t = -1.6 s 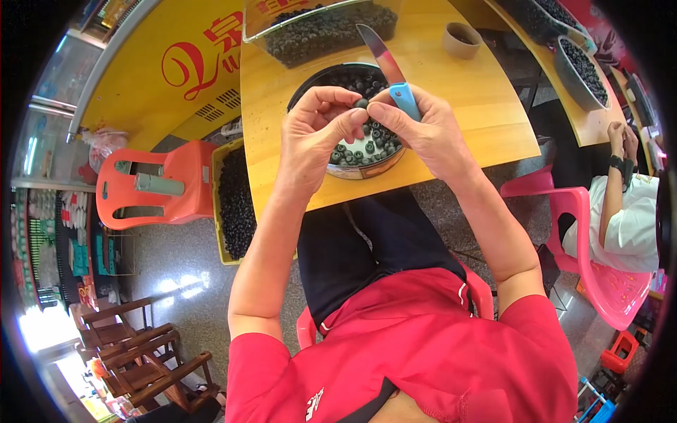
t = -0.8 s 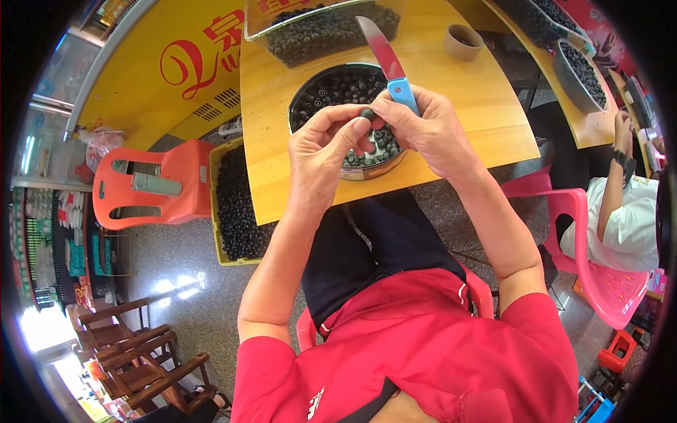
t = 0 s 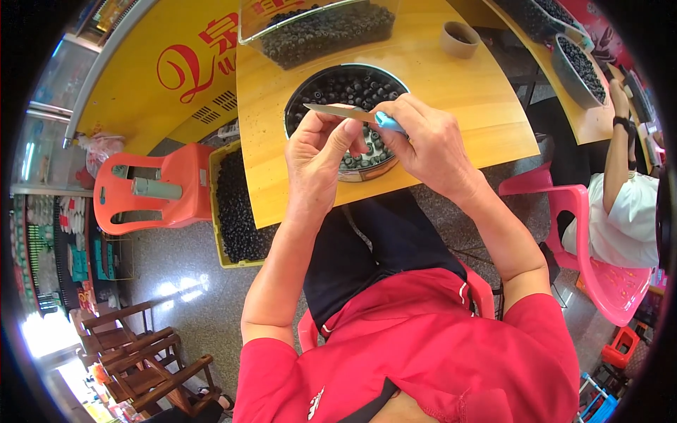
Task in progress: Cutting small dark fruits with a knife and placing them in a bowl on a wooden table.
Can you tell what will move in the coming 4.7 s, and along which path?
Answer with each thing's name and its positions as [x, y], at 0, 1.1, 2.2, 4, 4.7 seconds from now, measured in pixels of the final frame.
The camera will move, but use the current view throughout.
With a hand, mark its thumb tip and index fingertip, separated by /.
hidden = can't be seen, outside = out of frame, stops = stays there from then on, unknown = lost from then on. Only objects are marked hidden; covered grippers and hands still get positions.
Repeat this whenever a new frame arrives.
knife with blue handle: [360, 115] [427, 61] [459, 94] [369, 98] [356, 121]
left hand: [355, 122]/[355, 114] [253, 147]/[245, 138] [356, 132]/[347, 127] [343, 128]/[345, 118] [347, 125]/[347, 115]
right hand: [386, 125]/[386, 113] [409, 86]/[402, 93] [446, 108]/[441, 114] [371, 122]/[374, 117] [377, 130]/[381, 117]

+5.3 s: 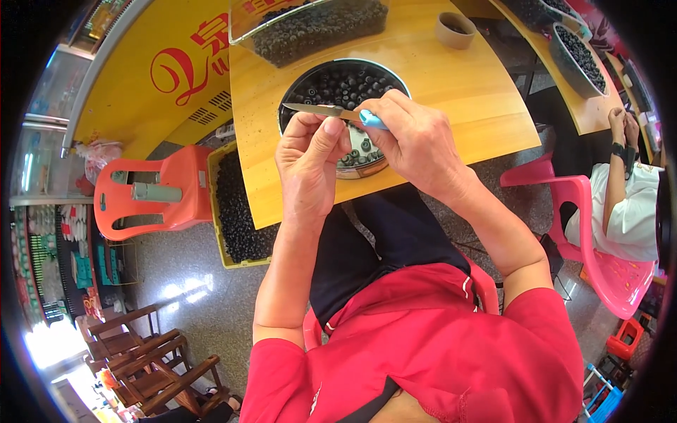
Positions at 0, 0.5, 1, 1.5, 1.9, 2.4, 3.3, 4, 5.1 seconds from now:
knife with blue handle: [347, 114] [346, 87] [336, 101] [334, 124] [331, 125] [330, 125] [436, 88] [457, 87] [428, 80]
small dark fruit: [335, 112] [323, 123] [321, 129] hidden hidden hidden hidden hidden hidden
left hand: [331, 119]/[330, 116] [319, 136]/[317, 119] [316, 142]/[316, 128] [319, 136]/[319, 126] [320, 133]/[320, 122] [314, 133]/[315, 122] [219, 178]/[211, 171] [363, 134]/[357, 128] [372, 128]/[367, 119]
right hand: [370, 123]/[372, 110] [339, 123]/[342, 129] [336, 132]/[340, 124] [359, 132]/[343, 111] [359, 133]/[344, 110] [358, 131]/[343, 110] [435, 103]/[432, 97] [455, 102]/[445, 98] [425, 98]/[411, 98]

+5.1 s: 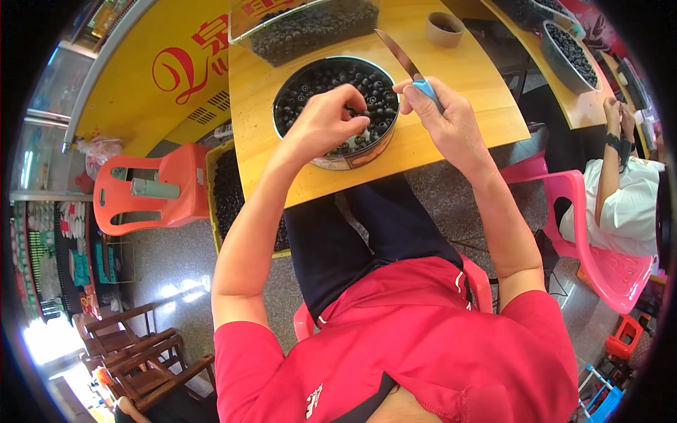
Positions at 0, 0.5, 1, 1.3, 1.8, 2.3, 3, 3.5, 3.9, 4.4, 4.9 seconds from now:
knife with blue handle: [414, 73] [366, 79] [375, 73] [373, 73] [367, 83] [349, 117] [363, 98] [361, 75] [341, 102] [346, 111] [415, 71]
small dark fruit: [352, 112] [345, 114] [352, 113] [352, 115] [346, 114] [343, 113] [337, 112] [341, 114] [334, 112] [336, 109] [223, 177]
left hand: [363, 121]/[358, 113] [355, 123]/[344, 109] [349, 122]/[350, 115] [350, 123]/[351, 115] [341, 125]/[337, 115] [339, 123]/[337, 113] [330, 122]/[329, 111] [343, 127]/[340, 109] [331, 121]/[332, 109] [334, 120]/[335, 107] [225, 179]/[222, 176]
right hand: [410, 89]/[399, 90] [357, 110]/[355, 113] [364, 101]/[360, 109] [360, 103]/[358, 109] [366, 109]/[362, 108] [369, 124]/[363, 108] [374, 118]/[373, 104] [353, 105]/[353, 115] [356, 120]/[361, 116] [369, 119]/[370, 109] [414, 89]/[415, 90]

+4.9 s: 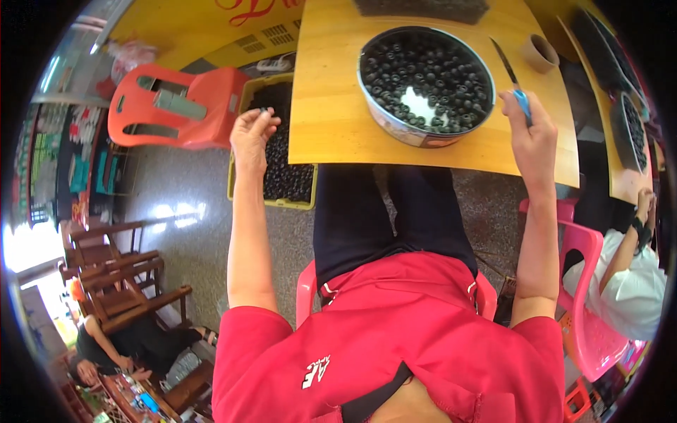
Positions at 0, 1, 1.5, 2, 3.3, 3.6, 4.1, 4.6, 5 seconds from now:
knife with blue handle: [514, 82] [533, 105] [495, 76] [489, 72] [452, 90] [454, 84] [466, 70] [477, 71] [447, 97]
left hand: [265, 112]/[262, 109] [427, 116]/[434, 110] [453, 107]/[459, 83] [447, 102]/[439, 83] [445, 91]/[445, 82] [443, 95]/[442, 81] [445, 101]/[445, 86] [442, 100]/[441, 87] [443, 96]/[442, 82]
right hand: [509, 99]/[506, 99] [522, 116]/[512, 115] [469, 98]/[465, 96] [470, 88]/[455, 87] [467, 107]/[472, 92] [469, 103]/[475, 90] [463, 98]/[463, 102] [465, 94]/[461, 106] [461, 113]/[470, 104]

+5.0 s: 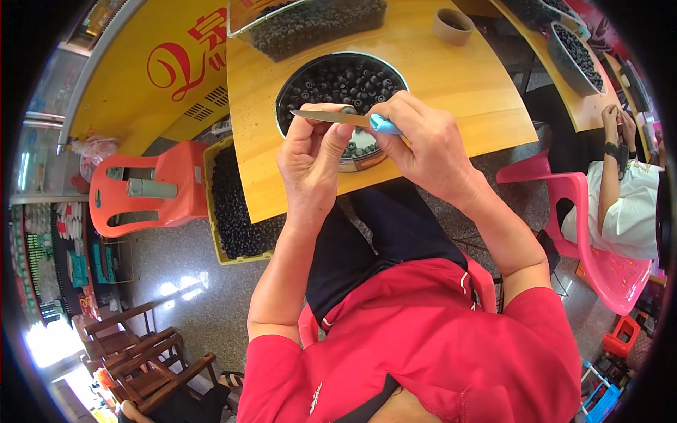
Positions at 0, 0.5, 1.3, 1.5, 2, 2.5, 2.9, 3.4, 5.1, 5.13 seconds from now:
knife with blue handle: [357, 119] [358, 117] [440, 70] [448, 68] [463, 74] [445, 76] [387, 66] [382, 65] [367, 96] [373, 94]
small dark fruit: hidden hidden hidden hidden hidden hidden hidden [349, 104] [345, 132] [346, 135]
left hand: [347, 123]/[345, 108] [350, 127]/[346, 115] [233, 207]/[230, 206] [219, 169]/[216, 163] [350, 144]/[354, 139] [352, 128]/[352, 120] [357, 115]/[359, 77] [354, 116]/[347, 102] [343, 143]/[342, 128] [343, 148]/[342, 132]
right hand: [375, 129]/[381, 116] [378, 125]/[384, 113] [434, 90]/[430, 93] [440, 84]/[431, 90] [450, 89]/[439, 94] [434, 95]/[422, 98] [366, 100]/[365, 103] [365, 94]/[360, 98] [383, 109]/[389, 101] [386, 103]/[394, 98]

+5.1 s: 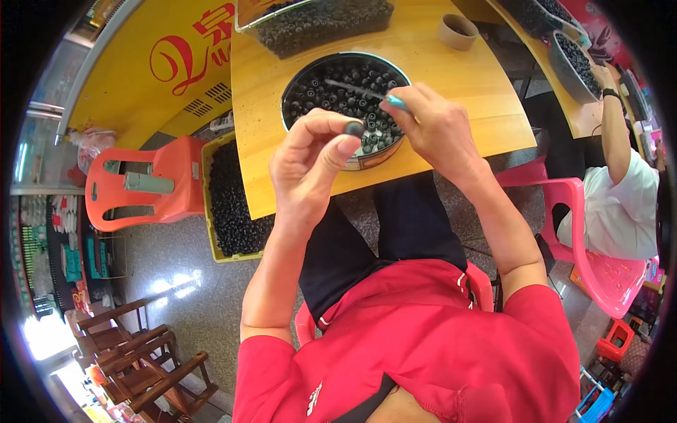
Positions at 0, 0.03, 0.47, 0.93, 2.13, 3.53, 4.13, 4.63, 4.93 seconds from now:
knife with blue handle: [374, 95] [380, 94] [366, 87] [452, 85] [411, 86] [356, 119] [357, 118] [376, 87] [395, 85]
small dark fruit: hidden hidden hidden hidden [363, 112] [356, 114] [353, 121] [350, 128] [283, 138]
left hand: [352, 140]/[351, 125] [352, 145]/[351, 129] [344, 147]/[337, 129] [239, 197]/[235, 198] [364, 120]/[356, 98] [353, 127]/[351, 112] [348, 127]/[345, 116] [348, 142]/[346, 124] [282, 149]/[276, 135]
right hand: [390, 109]/[395, 101] [394, 104]/[400, 98] [360, 114]/[360, 126] [441, 101]/[435, 110] [401, 111]/[392, 111] [379, 130]/[382, 117] [380, 124]/[380, 113] [362, 125]/[359, 131] [383, 110]/[375, 115]

